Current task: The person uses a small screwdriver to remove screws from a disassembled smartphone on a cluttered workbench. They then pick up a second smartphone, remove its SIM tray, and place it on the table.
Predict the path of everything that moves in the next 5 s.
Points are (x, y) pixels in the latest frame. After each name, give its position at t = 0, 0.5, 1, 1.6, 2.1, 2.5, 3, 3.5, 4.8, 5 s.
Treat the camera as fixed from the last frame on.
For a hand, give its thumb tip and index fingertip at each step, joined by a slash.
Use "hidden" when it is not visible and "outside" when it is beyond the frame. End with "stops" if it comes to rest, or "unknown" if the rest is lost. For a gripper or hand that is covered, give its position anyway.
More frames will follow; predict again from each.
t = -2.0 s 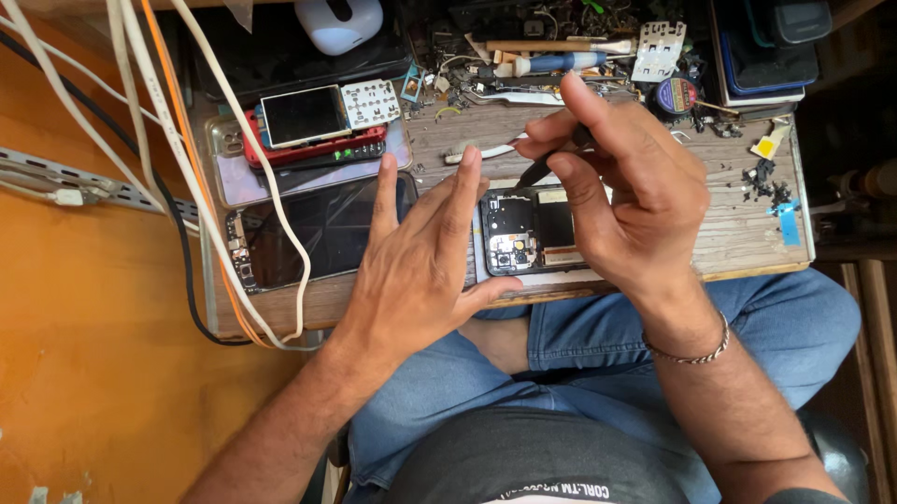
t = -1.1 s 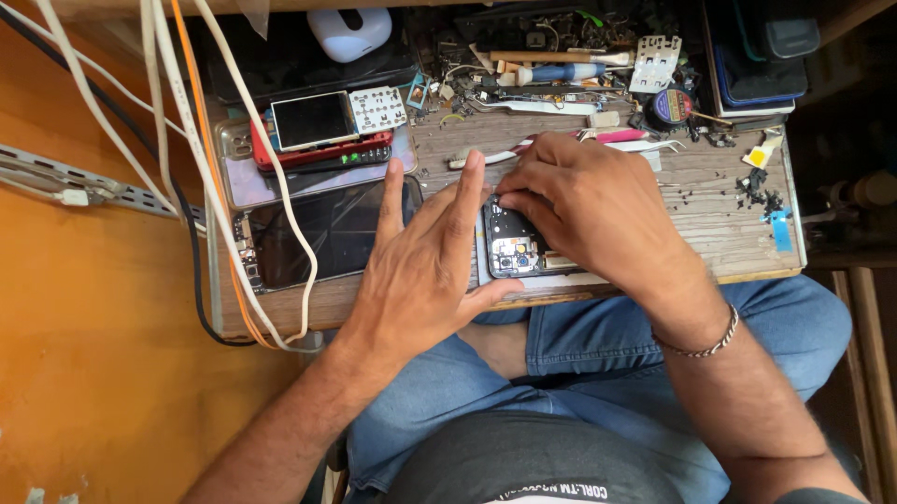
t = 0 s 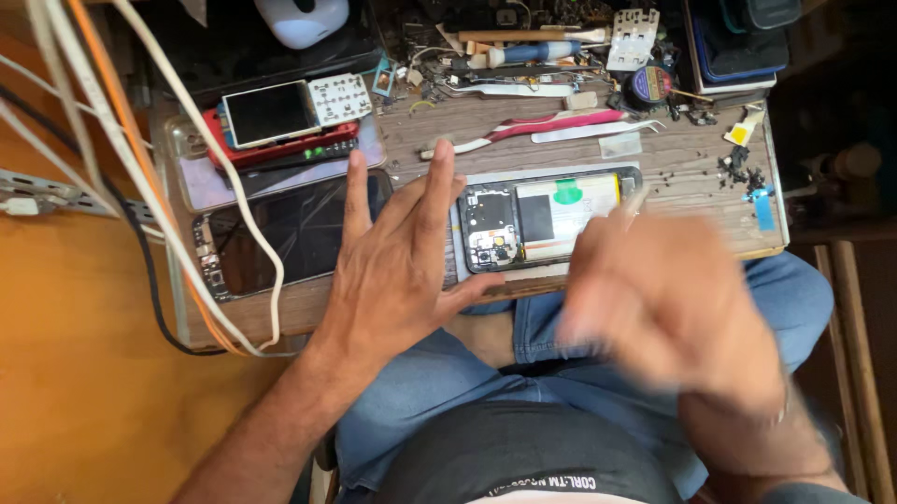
small black screwdriver: hidden (622, 181) (545, 154) (541, 157) (513, 167) (514, 150) (524, 154) (525, 155) (519, 167) (525, 152)
right hand: (549, 313)/(585, 298) (608, 176)/(571, 140) (538, 133)/(568, 54) (533, 138)/(562, 54) (489, 158)/(484, 95) (504, 151)/(504, 86) (515, 149)/(519, 75) (510, 149)/(513, 68) (491, 182)/(497, 110) (524, 157)/(525, 71)

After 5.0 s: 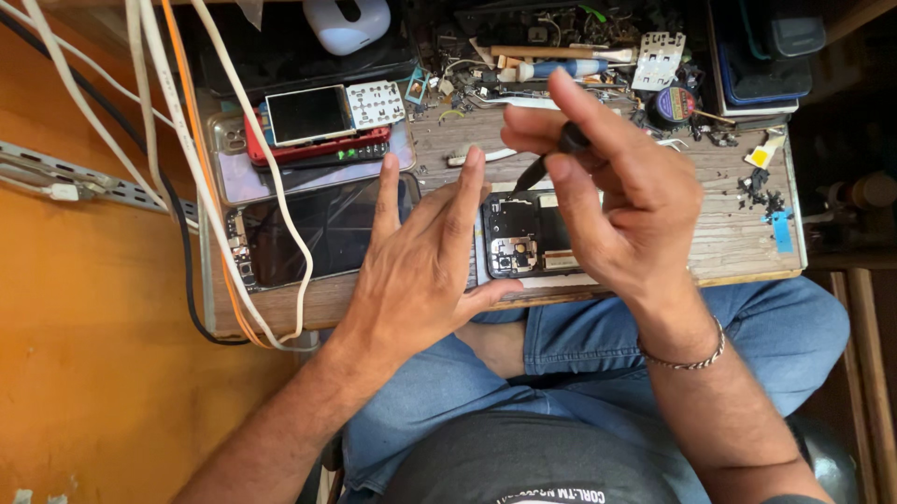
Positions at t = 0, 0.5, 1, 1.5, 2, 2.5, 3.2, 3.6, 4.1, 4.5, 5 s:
small black screwdriver: (548, 158) (545, 165) (541, 159) (515, 175) (522, 159) (525, 164) (532, 165) (532, 162) (532, 163) (540, 167) (590, 193)
left hand: (520, 302)/(467, 156) (522, 303)/(465, 155) (524, 303)/(464, 155) (520, 302)/(461, 158) (518, 301)/(449, 152) stops
right hand: (546, 164)/(552, 83) (539, 164)/(557, 84) (539, 166)/(580, 67) (493, 203)/(492, 152) (511, 156)/(505, 95) (508, 155)/(508, 87) (528, 166)/(524, 96) (529, 170)/(535, 98) (527, 162)/(544, 86) (536, 162)/(551, 88) (580, 197)/(662, 118)

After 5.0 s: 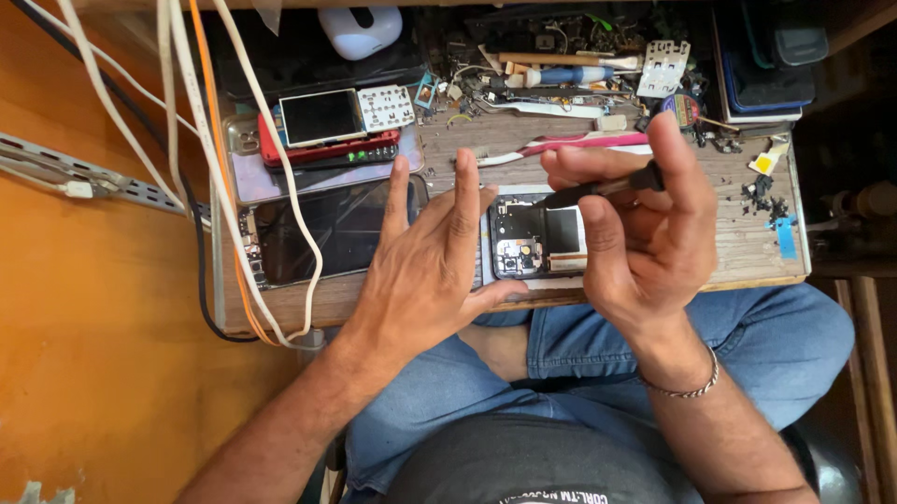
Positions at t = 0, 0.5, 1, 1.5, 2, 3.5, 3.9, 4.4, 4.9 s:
small black screwdriver: (596, 189) (565, 201) (534, 197) (544, 179) (554, 180) (571, 209) (581, 204) (586, 198) (588, 213)
right hand: (586, 193)/(667, 116) (559, 205)/(613, 138) (533, 204)/(519, 144) (534, 192)/(550, 107) (530, 194)/(572, 102) (579, 205)/(572, 160) (581, 206)/(594, 136) (594, 206)/(625, 127) (576, 218)/(597, 145)

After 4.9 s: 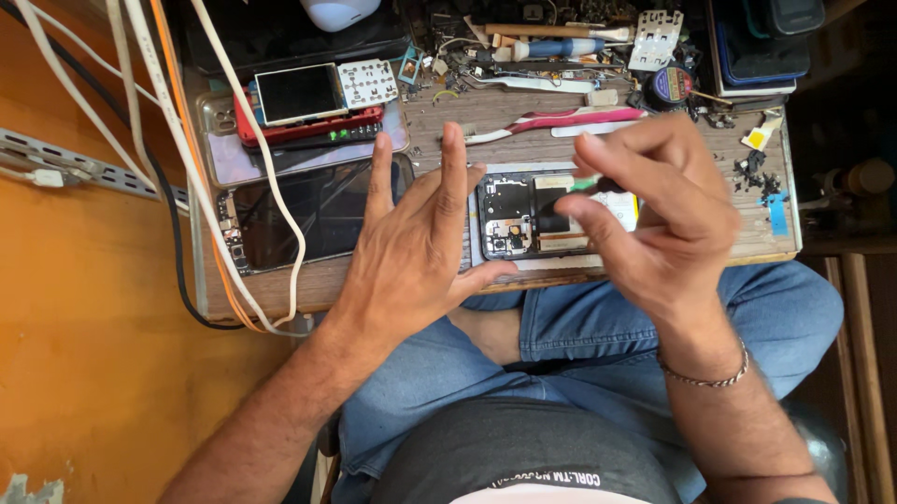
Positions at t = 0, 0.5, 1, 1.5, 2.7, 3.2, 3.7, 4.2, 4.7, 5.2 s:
small black screwdriver: (582, 193) (590, 189) (620, 214) (611, 218) (570, 226) (573, 226) (578, 227) (588, 229) (566, 223) (553, 228)
right hand: (568, 199)/(593, 120) (577, 194)/(623, 115) (610, 223)/(706, 154) (601, 228)/(687, 152) (583, 228)/(572, 180) (575, 243)/(579, 174) (568, 235)/(586, 173) (583, 245)/(604, 179) (569, 230)/(607, 152) (543, 227)/(570, 159)

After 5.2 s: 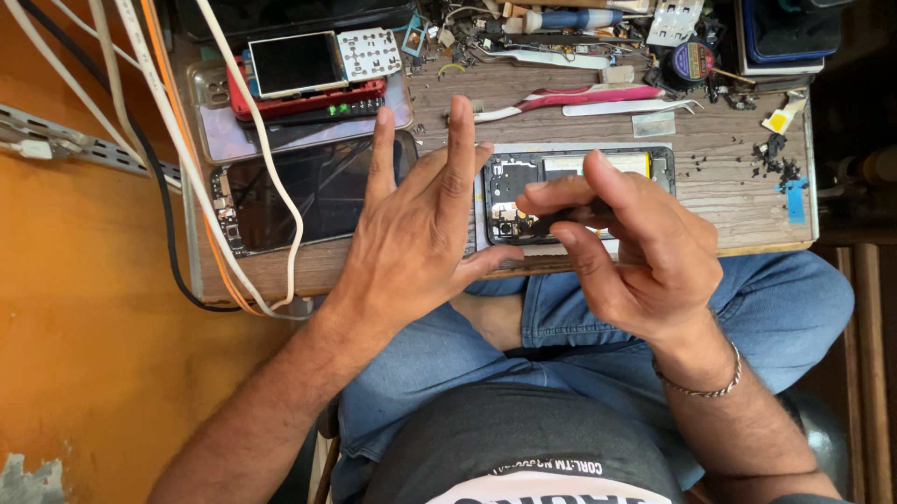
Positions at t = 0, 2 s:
left hand: (519, 266)/(450, 95) (602, 243)/(566, 121)
right hand: (556, 216)/(592, 142) (528, 267)/(503, 222)

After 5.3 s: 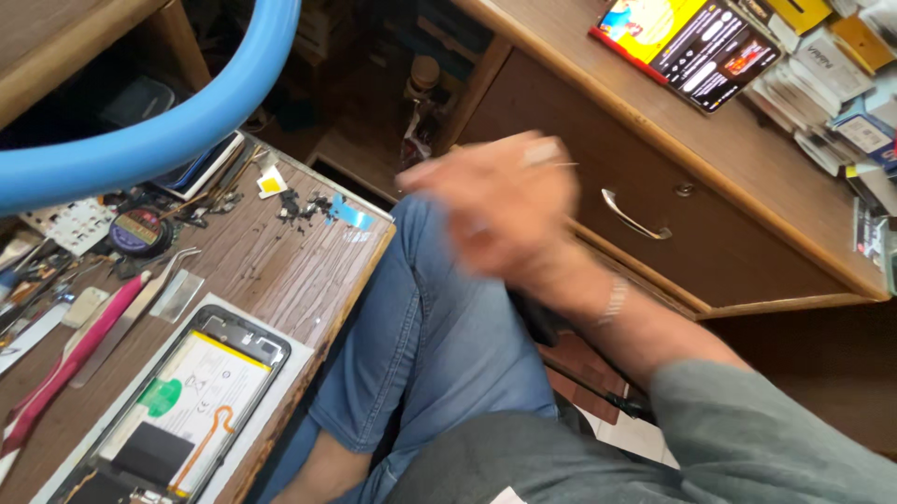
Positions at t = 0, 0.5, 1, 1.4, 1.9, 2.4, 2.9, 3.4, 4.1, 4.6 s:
small black screwdriver: hidden hidden (666, 138) (165, 460) outside outside outside outside outside outside
right hand: (464, 202)/(428, 183) (658, 126)/(700, 75) (641, 128)/(637, 96) (162, 436)/(129, 409) outside outside/(15, 503) outside outside outside outside

